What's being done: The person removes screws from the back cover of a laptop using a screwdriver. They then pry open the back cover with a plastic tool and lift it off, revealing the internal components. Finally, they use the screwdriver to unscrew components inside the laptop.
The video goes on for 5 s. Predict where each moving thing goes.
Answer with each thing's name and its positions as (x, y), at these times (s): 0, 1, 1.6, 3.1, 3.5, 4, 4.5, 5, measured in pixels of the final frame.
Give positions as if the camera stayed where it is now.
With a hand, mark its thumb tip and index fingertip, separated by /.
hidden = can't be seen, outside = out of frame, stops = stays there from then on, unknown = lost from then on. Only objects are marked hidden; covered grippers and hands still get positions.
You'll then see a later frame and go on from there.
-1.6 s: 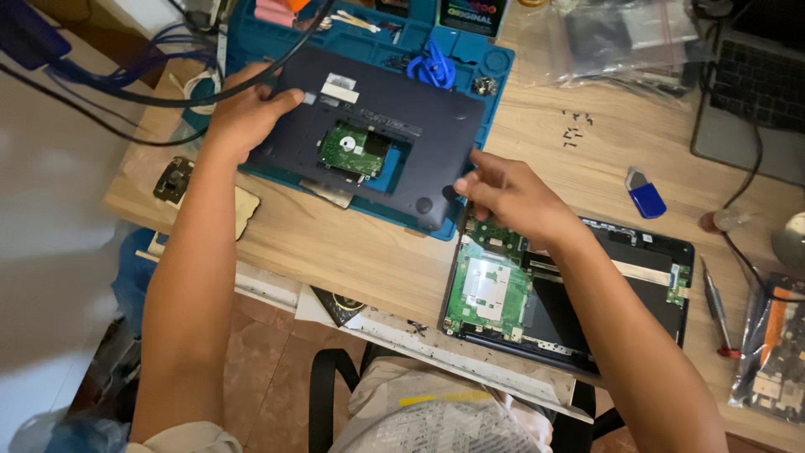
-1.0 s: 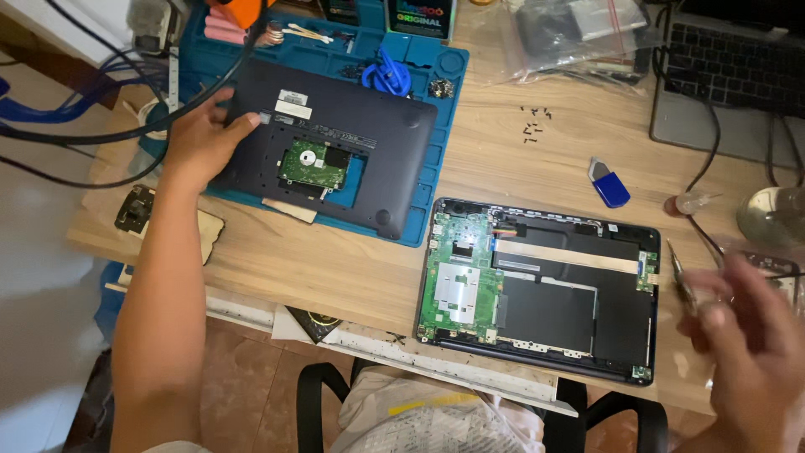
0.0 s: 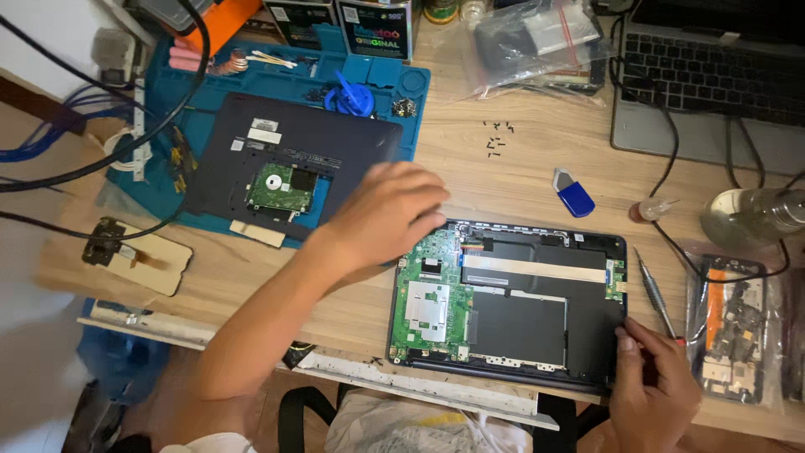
opened laptop with exposed motherboard: (507, 306) (497, 296) (494, 298) (499, 295) (492, 298) (495, 305) (496, 308) (490, 302)
silver screwdriver with red cap: (655, 297) (655, 297) (688, 307) (697, 350) (688, 318) (654, 348) (670, 366) (541, 276)
left hand: (441, 220)/(447, 204) (438, 240)/(438, 215) (436, 243)/(436, 215) (432, 243)/(436, 214) (427, 240)/(437, 217) (437, 238)/(435, 254) (456, 227)/(460, 236) (429, 239)/(439, 226)
right hand: (630, 337)/(630, 323) (694, 319)/(692, 302) (672, 310)/(688, 313) (694, 345)/(707, 341) (663, 337)/(691, 320) (635, 350)/(656, 336) (651, 368)/(670, 358) (524, 280)/(525, 269)

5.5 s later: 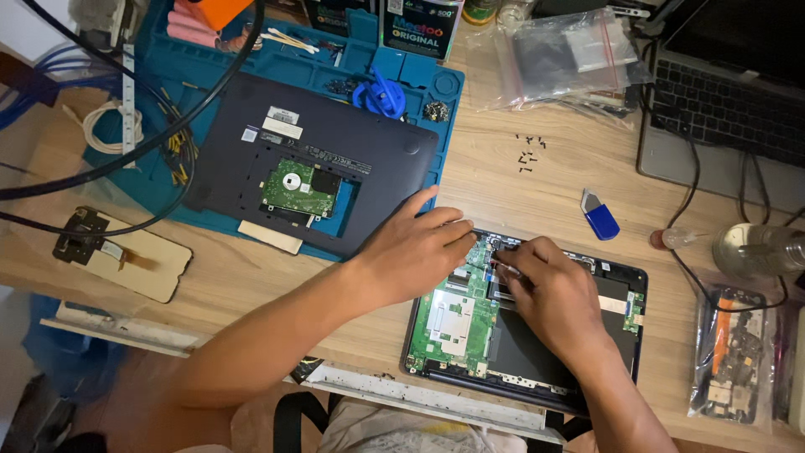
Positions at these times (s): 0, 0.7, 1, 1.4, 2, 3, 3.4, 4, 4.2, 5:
silver screwdriver with red cap: (514, 272) (516, 252) (593, 281) (518, 318) (526, 333) (497, 311) (498, 306) (500, 305) (499, 307) (497, 313)
left hand: (468, 256)/(471, 239) (468, 256)/(474, 237) (464, 261)/(474, 239) (466, 276)/(475, 246) (470, 293)/(475, 259) (477, 332)/(489, 278) (479, 335)/(486, 278) (478, 347)/(491, 275) (482, 345)/(490, 260) (478, 349)/(495, 258)
right hand: (509, 271)/(499, 262) (504, 268)/(504, 248) (581, 294)/(589, 264) (515, 324)/(518, 296) (516, 329)/(513, 306) (491, 309)/(496, 311) (483, 313)/(491, 302) (491, 324)/(486, 298) stops

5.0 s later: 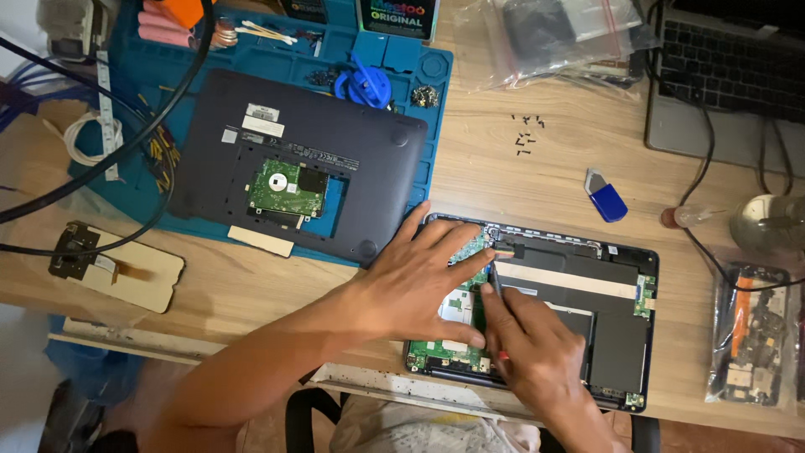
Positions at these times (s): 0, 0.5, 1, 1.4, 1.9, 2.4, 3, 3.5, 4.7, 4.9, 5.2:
silver screwdriver with red cap: (498, 307) (503, 308) (496, 301) (495, 295) (498, 293) (496, 289) (497, 293) (499, 296) (499, 300) (506, 311) (573, 317)
right hand: (494, 318)/(487, 291) (508, 318)/(493, 295) (484, 316)/(487, 297) (481, 316)/(485, 287) (499, 318)/(487, 285) (487, 305)/(491, 277) (491, 302)/(493, 272) (493, 301)/(494, 271) (491, 301)/(494, 279) (501, 314)/(502, 296) (562, 314)/(567, 294)

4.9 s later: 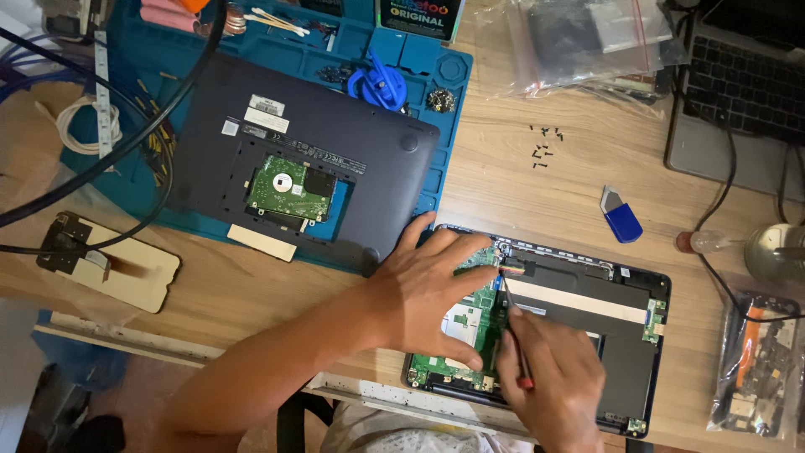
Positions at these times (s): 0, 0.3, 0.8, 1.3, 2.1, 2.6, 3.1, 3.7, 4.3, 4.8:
silver screwdriver with red cap: (516, 332) (585, 343) (636, 241) (509, 270) (552, 258) (586, 283) (675, 307) (688, 324) (688, 328) (698, 327)
left hand: (475, 370)/(496, 271) (477, 368)/(498, 269) (482, 343)/(483, 264) (484, 333)/(469, 272) (479, 330)/(480, 261) (474, 328)/(480, 261) (484, 290)/(499, 264) (503, 270)/(499, 271) (515, 271)/(500, 275) (522, 273)/(535, 271)
right hand: (510, 335)/(512, 317) (574, 339)/(581, 318) (631, 259)/(643, 216) (514, 283)/(504, 271) (522, 264)/(505, 265) (555, 281)/(527, 258) (667, 318)/(670, 293) (677, 333)/(682, 316) (680, 335)/(686, 316) (686, 336)/(692, 315)

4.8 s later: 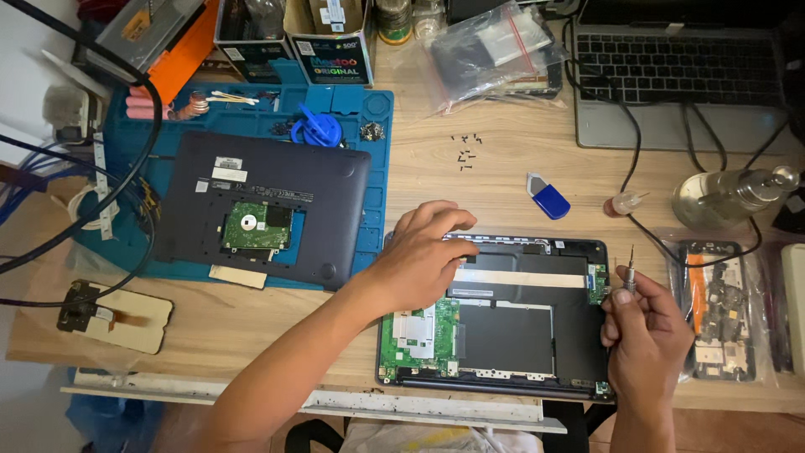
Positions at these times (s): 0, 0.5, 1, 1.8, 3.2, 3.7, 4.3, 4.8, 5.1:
silver screwdriver with red cap: (630, 282) (637, 287) (683, 350) (667, 347) (650, 319) (656, 321) stops
left hand: (459, 261)/(472, 258) (461, 261)/(469, 261) (465, 282)/(473, 258) (464, 279)/(473, 254) (463, 282)/(475, 256) (462, 283)/(475, 255) (520, 308)/(533, 275) (535, 316)/(548, 288) (534, 316)/(547, 289)
right hand: (621, 292)/(625, 272) (631, 295)/(634, 277) (680, 353)/(693, 337) (676, 353)/(662, 338) (658, 325)/(647, 327) (644, 323)/(658, 322) (662, 325)/(660, 292) (651, 327)/(661, 295) (650, 327)/(664, 294)

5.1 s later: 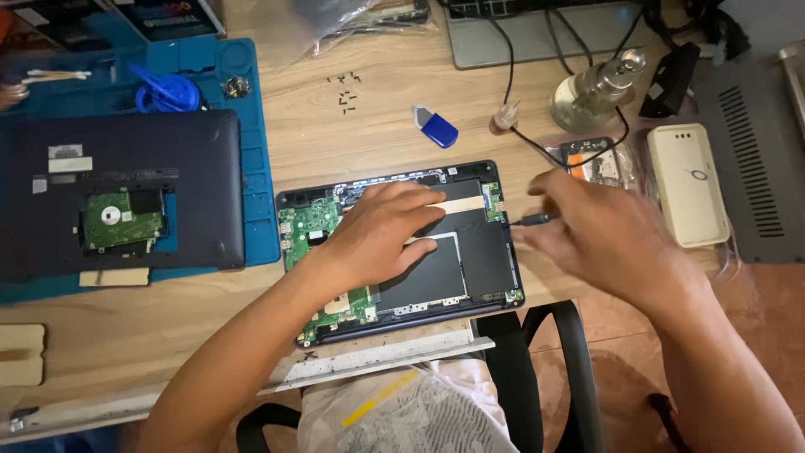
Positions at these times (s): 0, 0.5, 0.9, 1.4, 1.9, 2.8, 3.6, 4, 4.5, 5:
silver screwdriver with red cap: (538, 219) (548, 219) (549, 225) (579, 229) (581, 244) (562, 256) (431, 263) (418, 252) (417, 221) (520, 280)
tiny black screw: hidden hidden hidden (508, 222) hidden hidden (312, 138) stops
left hand: (434, 246)/(441, 217) (434, 249)/(441, 219) (440, 250)/(443, 220) (507, 241)/(510, 220) (329, 130)/(340, 136) (335, 147)/(310, 128) (378, 247)/(365, 233) (375, 227)/(362, 227) (377, 232)/(360, 227) (377, 237)/(364, 233)
right hand: (529, 228)/(539, 195) (533, 224)/(545, 200) (542, 240)/(548, 211) (575, 239)/(583, 228) (580, 252)/(590, 243) (558, 262)/(569, 252) (430, 268)/(429, 259) (419, 256)/(420, 249) (417, 243)/(424, 237) (518, 284)/(518, 281)

